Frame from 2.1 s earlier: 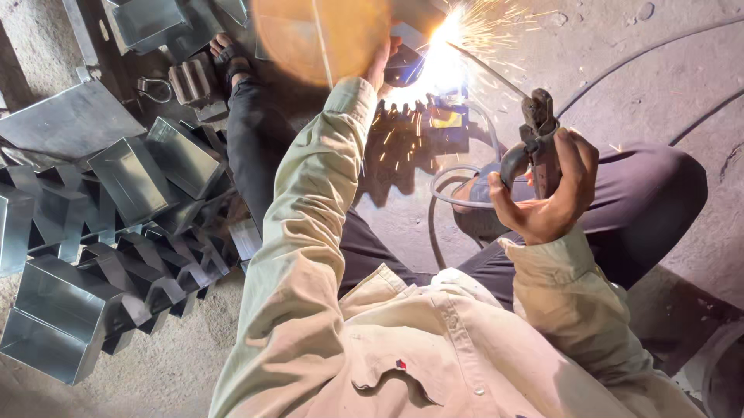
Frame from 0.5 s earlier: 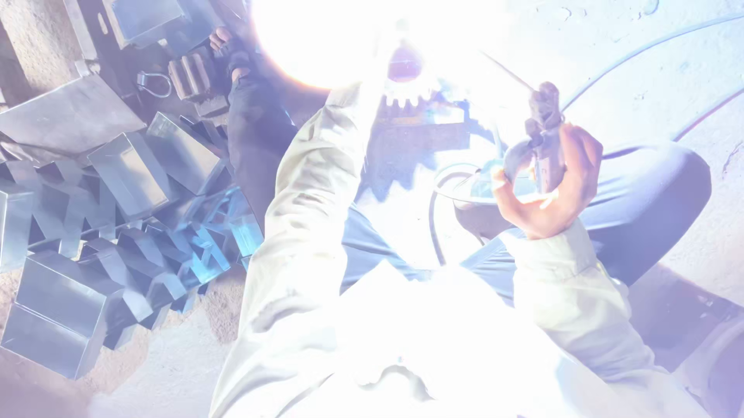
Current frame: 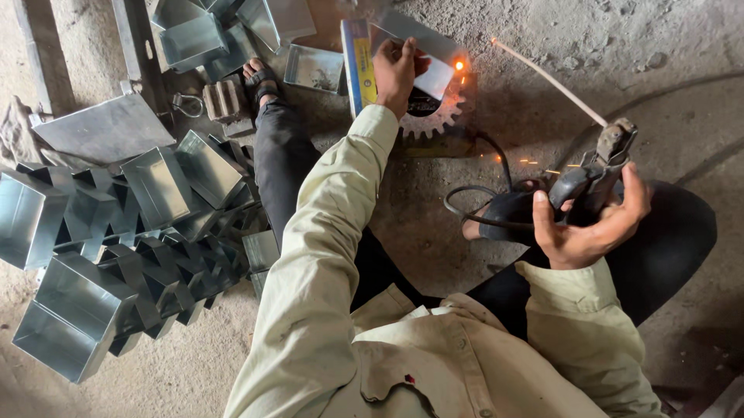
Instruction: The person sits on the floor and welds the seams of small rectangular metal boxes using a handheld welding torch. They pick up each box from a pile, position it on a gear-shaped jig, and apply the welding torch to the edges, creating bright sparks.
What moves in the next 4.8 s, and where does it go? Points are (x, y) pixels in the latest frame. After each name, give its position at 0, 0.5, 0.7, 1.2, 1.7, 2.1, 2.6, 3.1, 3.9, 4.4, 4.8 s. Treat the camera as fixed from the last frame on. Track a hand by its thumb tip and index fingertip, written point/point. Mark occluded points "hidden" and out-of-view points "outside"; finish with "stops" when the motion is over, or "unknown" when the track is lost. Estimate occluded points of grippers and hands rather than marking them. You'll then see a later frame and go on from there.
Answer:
welding electrode holder with rod: (596, 174) (602, 173) (590, 171) (566, 167) (557, 172) (558, 172) (605, 182) (622, 160) (567, 152) stops
small rectangular metal box: (416, 56) (177, 43) (208, 38) hidden hidden hidden hidden hidden hidden hidden hidden
small rectangular metal box: (263, 250) (265, 250) (265, 250) (266, 251) (274, 253) (271, 263) (228, 224) (418, 47) (442, 73) (435, 75) (435, 75)
left hand: (409, 39)/(412, 48) outside (169, 28)/(148, 12) (287, 256)/(267, 247) (313, 236)/(302, 243) (298, 226)/(288, 237) (265, 264)/(250, 242) (413, 71)/(404, 24) (427, 72)/(425, 31) (374, 33)/(376, 15) (381, 35)/(378, 19)
right hand: (540, 195)/(629, 170) (545, 197)/(633, 171) (537, 202)/(623, 171) (522, 197)/(601, 157) (510, 197)/(591, 156) (517, 200)/(596, 157) (624, 174)/(608, 155) (571, 178)/(662, 150) (524, 176)/(602, 126) stops

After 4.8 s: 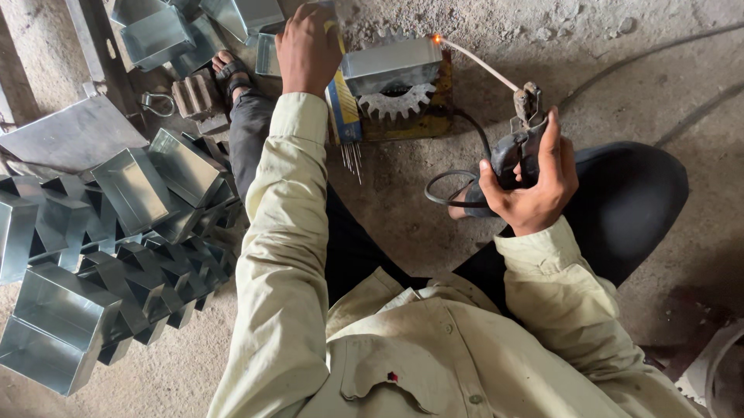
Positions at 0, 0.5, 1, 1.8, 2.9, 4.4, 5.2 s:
welding electrode holder with rod: (525, 137) (525, 135) (567, 120) (506, 151) (517, 140) (519, 139) (533, 141)
small rectangular metal box: (393, 65) (393, 65) (393, 65) (393, 65) hidden hidden (392, 35)
left hand: (334, 28)/(329, 12) (336, 31)/(333, 18) (355, 49)/(351, 32) (351, 45)/(351, 34) (343, 31)/(339, 22) (346, 19)/(344, 21) (383, 23)/(378, 33)
right hand: (486, 164)/(553, 110) (485, 164)/(552, 111) (527, 144)/(590, 97) (477, 172)/(528, 123) (481, 163)/(543, 115) (481, 165)/(548, 120) (491, 167)/(564, 114)

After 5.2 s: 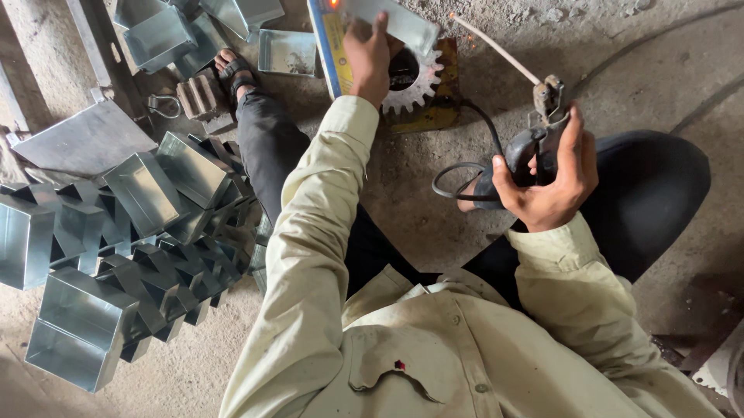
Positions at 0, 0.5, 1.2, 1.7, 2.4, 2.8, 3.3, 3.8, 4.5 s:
welding electrode holder with rod: (543, 131) (530, 140) (529, 138) (532, 134) (552, 126) (545, 129) (534, 130) (534, 126) (546, 126)
small rectangular metal box: (395, 23) (404, 26) (408, 34) (405, 31) (388, 40) (401, 45) stops
left hand: (385, 11)/(381, 21) (387, 17)/(390, 18) (384, 17)/(391, 22) (384, 16)/(391, 23) (391, 57)/(401, 50) (404, 30)/(412, 21) (383, 23)/(392, 17) (379, 28)/(378, 21) unknown
right hand: (499, 159)/(576, 102) (493, 171)/(557, 112) (491, 165)/(558, 109) (493, 163)/(561, 107) (501, 157)/(579, 106) (496, 161)/(573, 106) (490, 158)/(561, 107) (492, 154)/(564, 99) (496, 155)/(573, 103)

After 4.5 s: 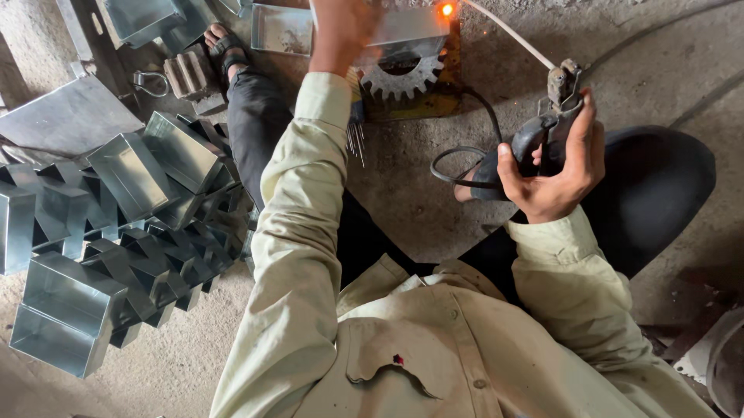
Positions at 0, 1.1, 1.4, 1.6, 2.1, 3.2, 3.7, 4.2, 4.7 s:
welding electrode holder with rod: (557, 117) (547, 119) (545, 116) (552, 119) (545, 116) (567, 128) (575, 127) (541, 129) (533, 116)
small rectangular metal box: (405, 31) (411, 8) (412, 10) (411, 9) (414, 7) (393, 20) hidden hidden hidden
right hand: (503, 147)/(587, 94) (499, 147)/(580, 95) (500, 146)/(579, 93) (502, 149)/(584, 93) (500, 146)/(579, 89) (507, 145)/(594, 95) (515, 150)/(602, 103) (493, 152)/(562, 95) (489, 145)/(559, 89)

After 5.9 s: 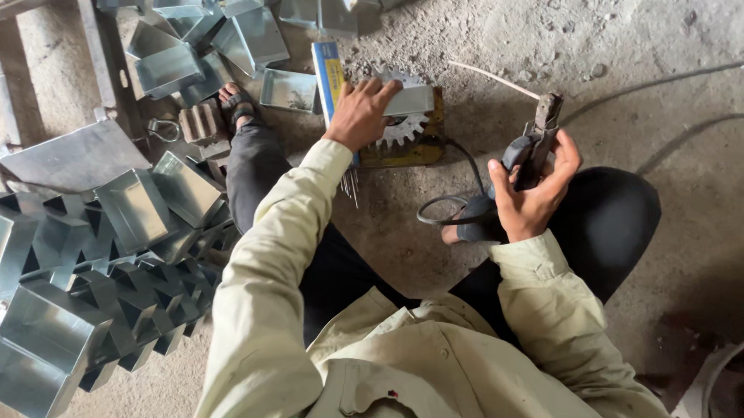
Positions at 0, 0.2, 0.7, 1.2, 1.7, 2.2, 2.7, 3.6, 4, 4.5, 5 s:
welding electrode holder with rod: (535, 144) (527, 141) (513, 143) (517, 141) (515, 139) (518, 141) (522, 140) (514, 143) (511, 144) stops
small rectangular metal box: (398, 99) (402, 86) (405, 83) (402, 79) (402, 79) (402, 79) (402, 79) (389, 60) (400, 63) (400, 68) (403, 71)
left hand: (382, 110)/(397, 80) (389, 98)/(396, 72) (388, 106)/(384, 58) (376, 102)/(375, 60) (367, 101)/(361, 72) (367, 99)/(362, 70) (372, 99)/(362, 63) (375, 61)/(377, 61) (384, 61)/(384, 61) (387, 65)/(387, 69) (387, 60)/(390, 67)
right hand: (493, 163)/(558, 136) (489, 165)/(550, 130) (481, 165)/(534, 129) (482, 165)/(536, 130) (480, 165)/(535, 129) (484, 166)/(535, 130) (487, 168)/(541, 135) (477, 168)/(533, 134) (474, 168)/(529, 134) stops

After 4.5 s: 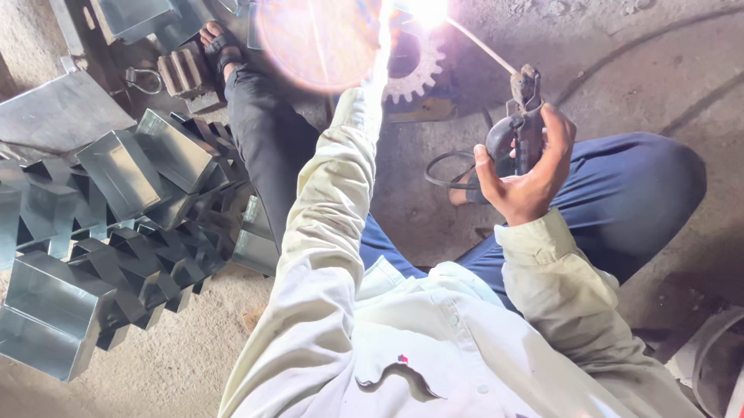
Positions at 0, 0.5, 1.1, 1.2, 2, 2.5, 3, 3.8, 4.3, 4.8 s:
welding electrode holder with rod: (523, 120) (527, 122) (528, 119) (527, 118) (548, 118) (544, 116) (534, 127) stops
small rectangular metal box: (398, 12) (401, 16) (402, 13) (401, 13) (386, 46) (405, 40) (408, 39) (389, 50) stops
left hand: (383, 6)/(383, 10) (382, 1)/(386, 9) (381, 3)/(380, 8) (381, 3)/(378, 9) (383, 58)/(390, 46) (390, 33)/(397, 25) (399, 33)/(399, 16) outside outside outside
right hand: (481, 148)/(548, 111) (483, 149)/(551, 110) (484, 147)/(551, 108) (484, 148)/(550, 110) (495, 145)/(579, 116) (497, 146)/(572, 104) (493, 148)/(566, 106) (487, 157)/(550, 120) stops

